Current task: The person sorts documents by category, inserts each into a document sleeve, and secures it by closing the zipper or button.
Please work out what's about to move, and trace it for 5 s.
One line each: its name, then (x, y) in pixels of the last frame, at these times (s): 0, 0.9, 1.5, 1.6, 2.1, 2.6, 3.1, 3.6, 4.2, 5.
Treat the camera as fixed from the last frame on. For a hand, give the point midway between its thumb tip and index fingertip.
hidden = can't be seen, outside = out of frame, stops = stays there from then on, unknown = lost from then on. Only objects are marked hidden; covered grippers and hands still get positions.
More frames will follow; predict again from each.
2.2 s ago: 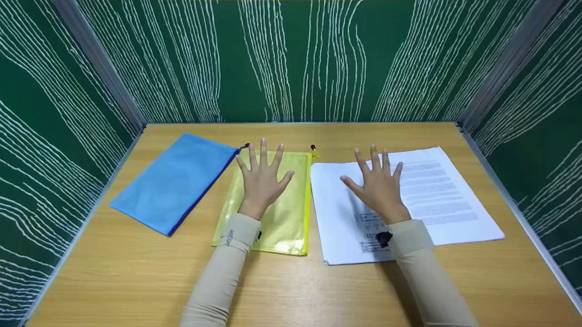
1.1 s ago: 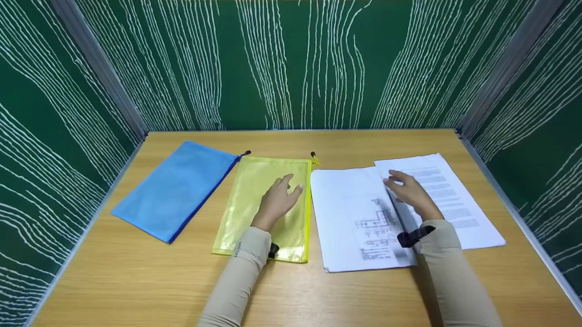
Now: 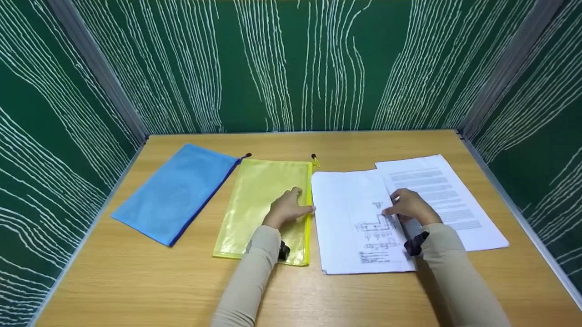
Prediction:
yellow translucent zipper document sleeve: (263, 208) (262, 207) (258, 203) (258, 202) (257, 201) (256, 201) (253, 200) stops
paper stack with technical drawing: (358, 219) (356, 218) (358, 217) (358, 217) (356, 215) (354, 208) (350, 207) stops
right hand: (398, 205) (396, 206) (398, 202) (398, 200) (396, 199) (395, 197) (391, 195) (392, 192) (390, 197) (387, 197)

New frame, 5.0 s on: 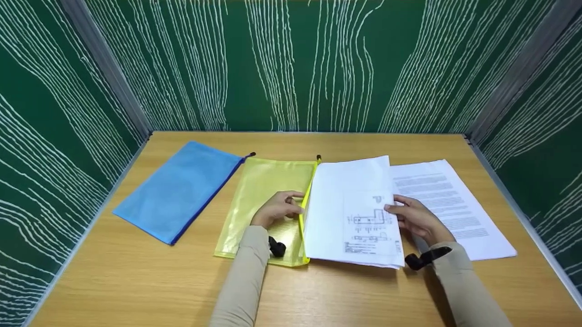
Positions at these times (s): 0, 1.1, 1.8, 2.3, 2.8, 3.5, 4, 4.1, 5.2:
paper stack with technical drawing: (352, 211) (348, 211) (341, 210) (338, 211) (336, 212) (330, 210) (323, 209) (321, 209) (320, 212)
left hand: (317, 201) (322, 200) (322, 197) (321, 196) (323, 198) (325, 198) stops
right hand: (393, 201) (390, 201) (384, 202) (383, 203) (386, 205) (380, 204) (373, 202) (371, 202) (358, 202)

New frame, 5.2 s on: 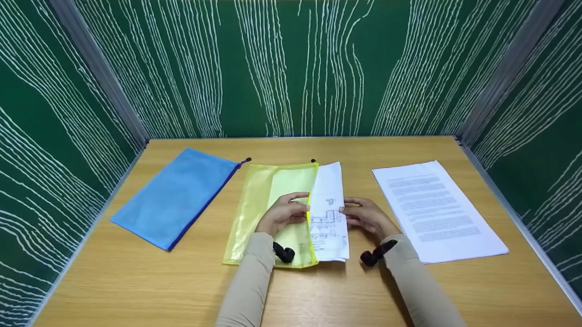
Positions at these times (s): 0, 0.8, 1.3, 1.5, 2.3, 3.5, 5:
yellow translucent zipper document sleeve: (265, 207) (265, 207) (266, 207) (266, 207) (267, 207) (268, 208) (285, 207)
paper stack with technical drawing: (315, 214) (315, 215) (315, 216) (315, 216) (292, 220) stops
right hand: (352, 203) (345, 206) (341, 205) (340, 205) (333, 205) (326, 205) (342, 199)

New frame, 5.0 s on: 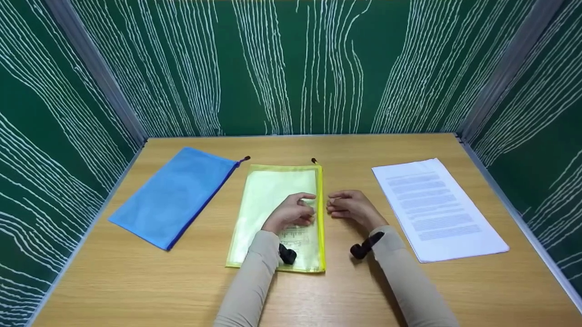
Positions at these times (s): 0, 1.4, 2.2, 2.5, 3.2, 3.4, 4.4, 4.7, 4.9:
yellow translucent zipper document sleeve: (271, 208) (271, 208) (271, 208) (271, 208) (271, 208) (288, 205) stops
left hand: (327, 202) (323, 177) unknown
right hand: (341, 197) (343, 169) (329, 164) (327, 166) (338, 168) (342, 169) (346, 178) stops

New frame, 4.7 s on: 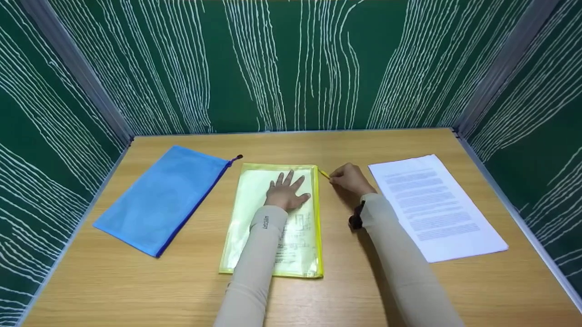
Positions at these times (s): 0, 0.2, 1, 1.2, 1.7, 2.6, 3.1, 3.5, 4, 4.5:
right hand: (342, 178) (341, 179) (344, 183) (345, 185) (345, 191) (349, 198) (351, 203) (352, 208) (364, 215) (375, 221)

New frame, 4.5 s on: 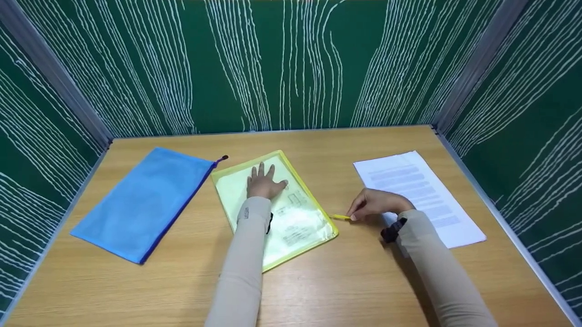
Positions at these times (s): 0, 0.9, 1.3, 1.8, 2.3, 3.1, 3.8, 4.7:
right hand: (361, 217) (372, 232) (370, 233) (370, 234) (367, 231) (345, 196) (333, 192) (326, 204)

